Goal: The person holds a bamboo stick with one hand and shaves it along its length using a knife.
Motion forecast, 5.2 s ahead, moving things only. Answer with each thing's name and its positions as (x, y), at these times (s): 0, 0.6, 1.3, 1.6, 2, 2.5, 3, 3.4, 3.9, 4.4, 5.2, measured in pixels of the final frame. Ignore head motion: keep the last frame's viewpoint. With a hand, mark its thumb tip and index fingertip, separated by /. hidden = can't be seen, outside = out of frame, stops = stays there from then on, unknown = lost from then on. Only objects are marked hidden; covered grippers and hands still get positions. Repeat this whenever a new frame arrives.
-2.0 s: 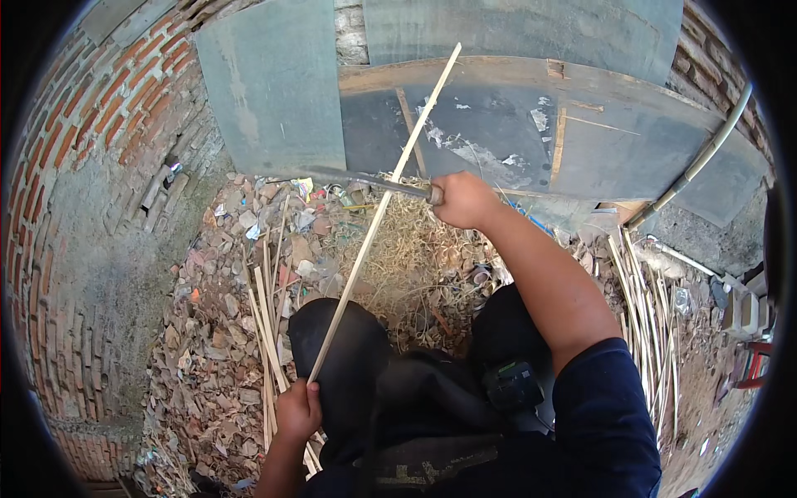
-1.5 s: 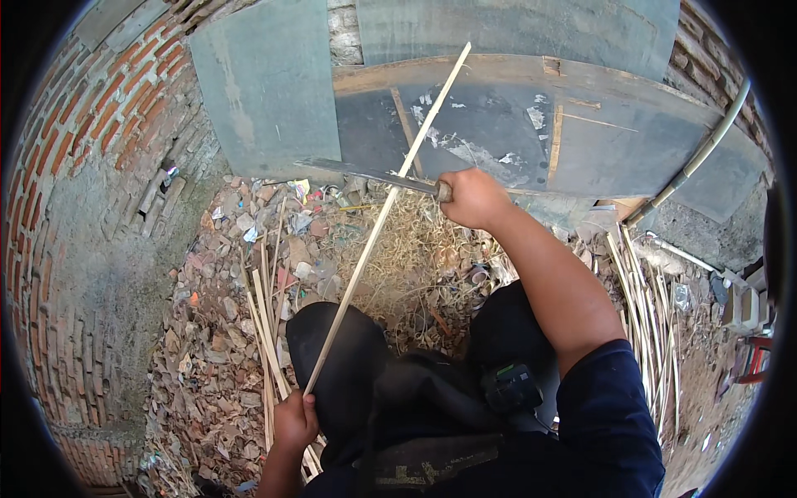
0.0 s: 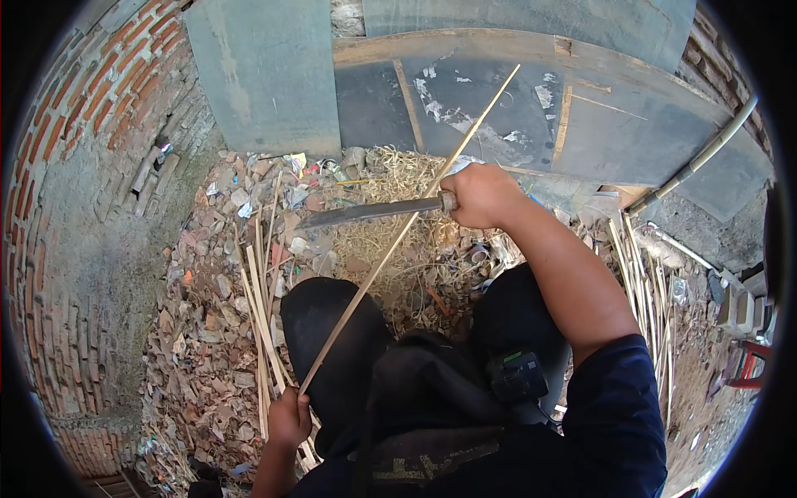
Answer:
thin bamboo strip: (402, 234) (395, 212) (399, 219) (405, 223) (406, 222) (402, 229) (401, 228) (404, 231) (404, 228) (414, 214) (378, 201)
long knife with wooden handle: (386, 209) (389, 179) (402, 161) (427, 137) (442, 119) (436, 138) (428, 156) (432, 146) (457, 89) (439, 93) (385, 154)
left hand: (304, 393)/(300, 399) (307, 390)/(302, 398) (308, 390)/(303, 397) (307, 389)/(302, 394) (306, 387)/(300, 394) (291, 401)/(288, 409) (289, 400)/(285, 409) (288, 398)/(283, 407) (282, 397)/(280, 405) (317, 385)/(290, 361) (320, 345)/(315, 333)
right hand: (463, 208)/(454, 196) (463, 200)/(459, 188) (471, 185)/(470, 171) (486, 176)/(481, 164) (492, 174)/(487, 161) (496, 176)/(491, 163) (494, 182)/(492, 174) (497, 181)/(492, 168) (473, 168)/(473, 164) (460, 178)/(460, 169) (446, 203)/(443, 186)

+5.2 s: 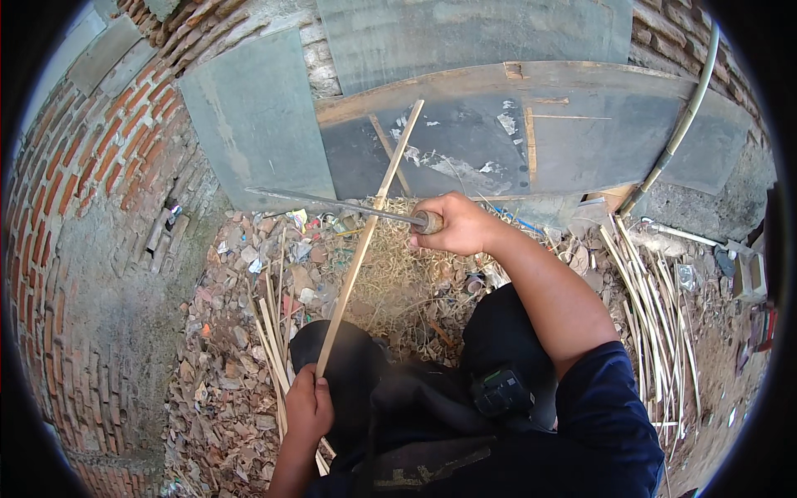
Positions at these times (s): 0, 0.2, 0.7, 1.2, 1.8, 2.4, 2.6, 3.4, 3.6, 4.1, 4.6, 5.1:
thin bamboo strip: (361, 249) (369, 263) (371, 287) (370, 288) (357, 287) (367, 289) (365, 290) (370, 293) (370, 287) stops
long knife with wooden handle: (359, 208) (363, 216) (376, 241) (377, 218) (366, 228) (392, 198) (373, 233) (386, 219) (388, 199) (391, 203) (386, 211) (381, 217)
left hand: (324, 379)/(319, 369) (324, 387)/(318, 389) (316, 411)/(312, 423) stops
right hand: (417, 242)/(414, 228) (429, 232)/(427, 215) (437, 243)/(434, 229) (440, 229)/(437, 219) (432, 239)/(428, 230) (450, 220)/(445, 209) (441, 235)/(440, 227) (447, 230)/(444, 220) (447, 226)/(443, 217) (447, 222)/(444, 214) stops

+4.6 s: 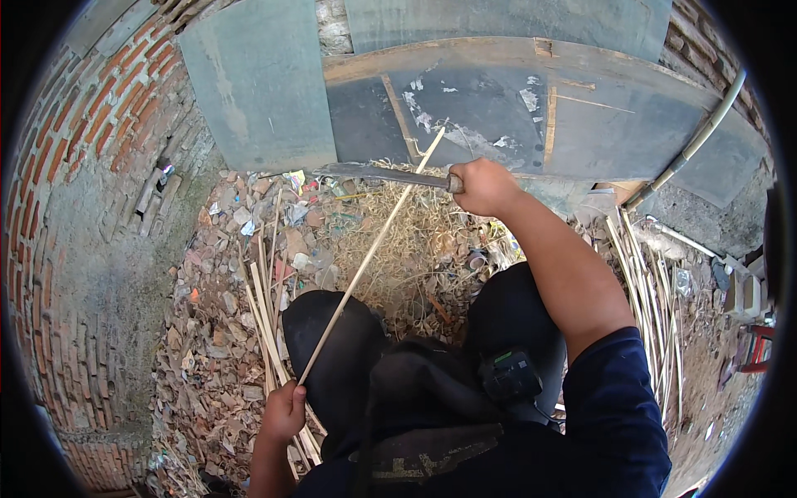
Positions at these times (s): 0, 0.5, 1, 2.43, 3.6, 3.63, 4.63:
long knife with wooden handle: (396, 176) (390, 182) (395, 188) (459, 111) (363, 211) (362, 212) (377, 200)
right hand: (462, 194)/(457, 179) (463, 193)/(457, 179) (466, 192)/(462, 180) (483, 167)/(493, 159) (430, 228)/(426, 215) (430, 228)/(426, 216) (442, 217)/(439, 207)

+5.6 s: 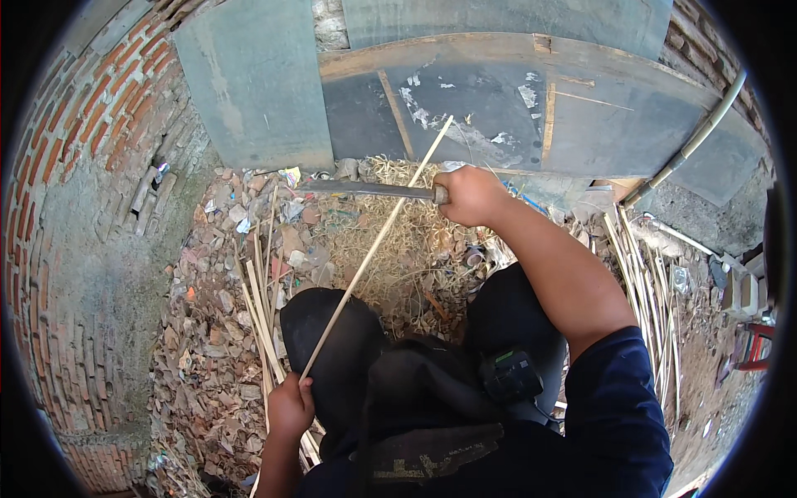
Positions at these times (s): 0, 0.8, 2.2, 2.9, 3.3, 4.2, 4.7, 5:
long knife with wooden handle: (381, 189) (374, 206) (410, 153) (388, 191) (385, 188) (391, 174) (385, 173) (403, 159)
right hand: (450, 209)/(445, 195) (445, 218)/(440, 206) (467, 190)/(464, 181) (458, 202)/(453, 190) (453, 204)/(447, 193) (457, 197)/(453, 188) (453, 194)/(449, 181) (465, 186)/(460, 172)

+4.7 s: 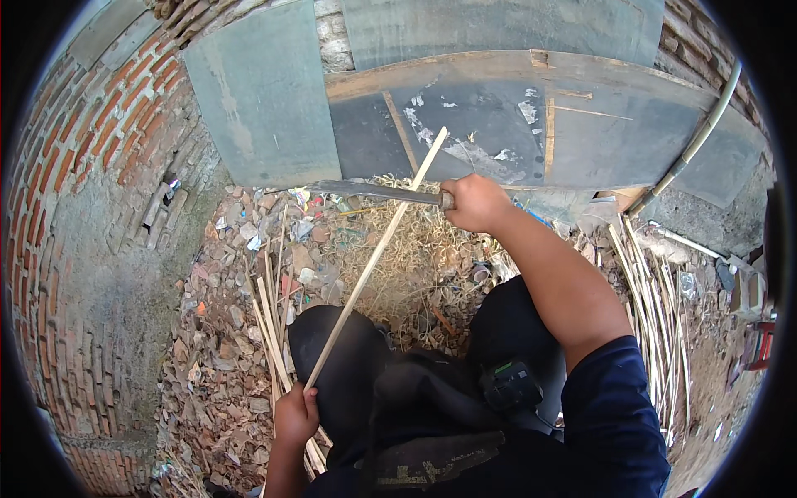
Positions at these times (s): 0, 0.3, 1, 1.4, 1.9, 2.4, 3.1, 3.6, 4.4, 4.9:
thin bamboo strip: (367, 270) (371, 273) (362, 282) (368, 281) (366, 278) (364, 285) (368, 274) (371, 282) (370, 268) (358, 243)
long knife with wooden handle: (389, 192) (406, 178) (401, 183) (395, 198) (419, 156) (424, 143) (405, 185) (413, 179) (449, 120) (462, 97)
left hand: (314, 387)/(307, 397) (314, 386)/(307, 395) (306, 405)/(301, 417) (306, 405)/(302, 415) (305, 403)/(303, 413) (306, 398)/(303, 410) (309, 401)/(306, 412) (308, 403)/(302, 418) (309, 407)/(307, 419) (304, 380)/(303, 386)
right hand: (455, 211)/(451, 198) (467, 202)/(462, 189) (462, 210)/(456, 199) (467, 209)/(460, 195) (476, 192)/(471, 175) (478, 187)/(475, 172) (471, 198)/(467, 184) (476, 199)/(471, 184) (477, 174)/(486, 167) (468, 160)/(478, 153)

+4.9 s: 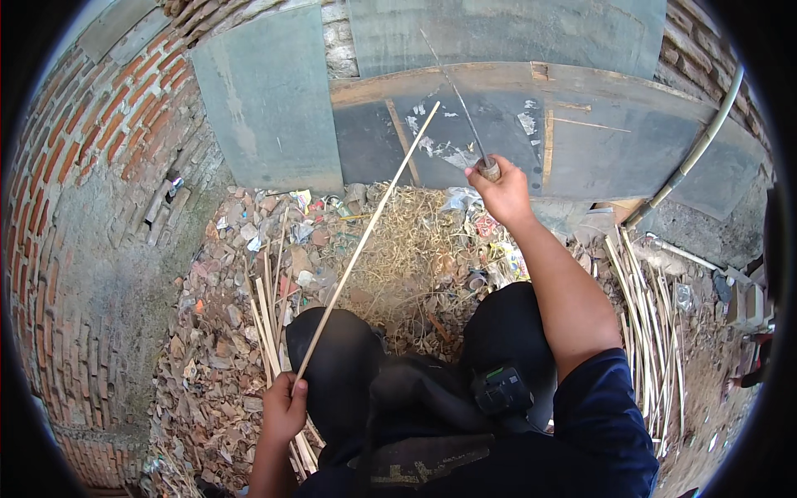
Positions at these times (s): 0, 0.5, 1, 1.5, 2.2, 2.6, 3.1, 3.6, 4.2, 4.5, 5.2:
thin bamboo strip: (359, 249) (120, 285) (205, 248) (316, 229) (390, 231) (402, 221) (380, 246) (372, 252) (367, 266) (368, 260) (376, 265)
long knife with wooden handle: (464, 110) (447, 124) (420, 124) (433, 97) (442, 93) (419, 104) (359, 269) (362, 268) (376, 227) (374, 204) (365, 249)
left hand: (301, 379)/(299, 385) (118, 271)/(132, 256) (175, 269)/(188, 234) (244, 265)/(261, 233) (362, 362)/(365, 340) (299, 369)/(287, 364) (303, 382)/(304, 394) (309, 385)/(307, 394) (306, 381)/(304, 394) (304, 381)/(302, 395) (310, 389)/(308, 404)
right hand: (468, 172)/(478, 165) (463, 185)/(472, 181) (437, 198)/(443, 191) (427, 203)/(425, 191) (435, 202)/(435, 192) (432, 205)/(433, 196) (432, 262)/(426, 245) (430, 261)/(427, 247) (437, 243)/(435, 231) (436, 241)/(433, 228) (437, 248)/(432, 239)

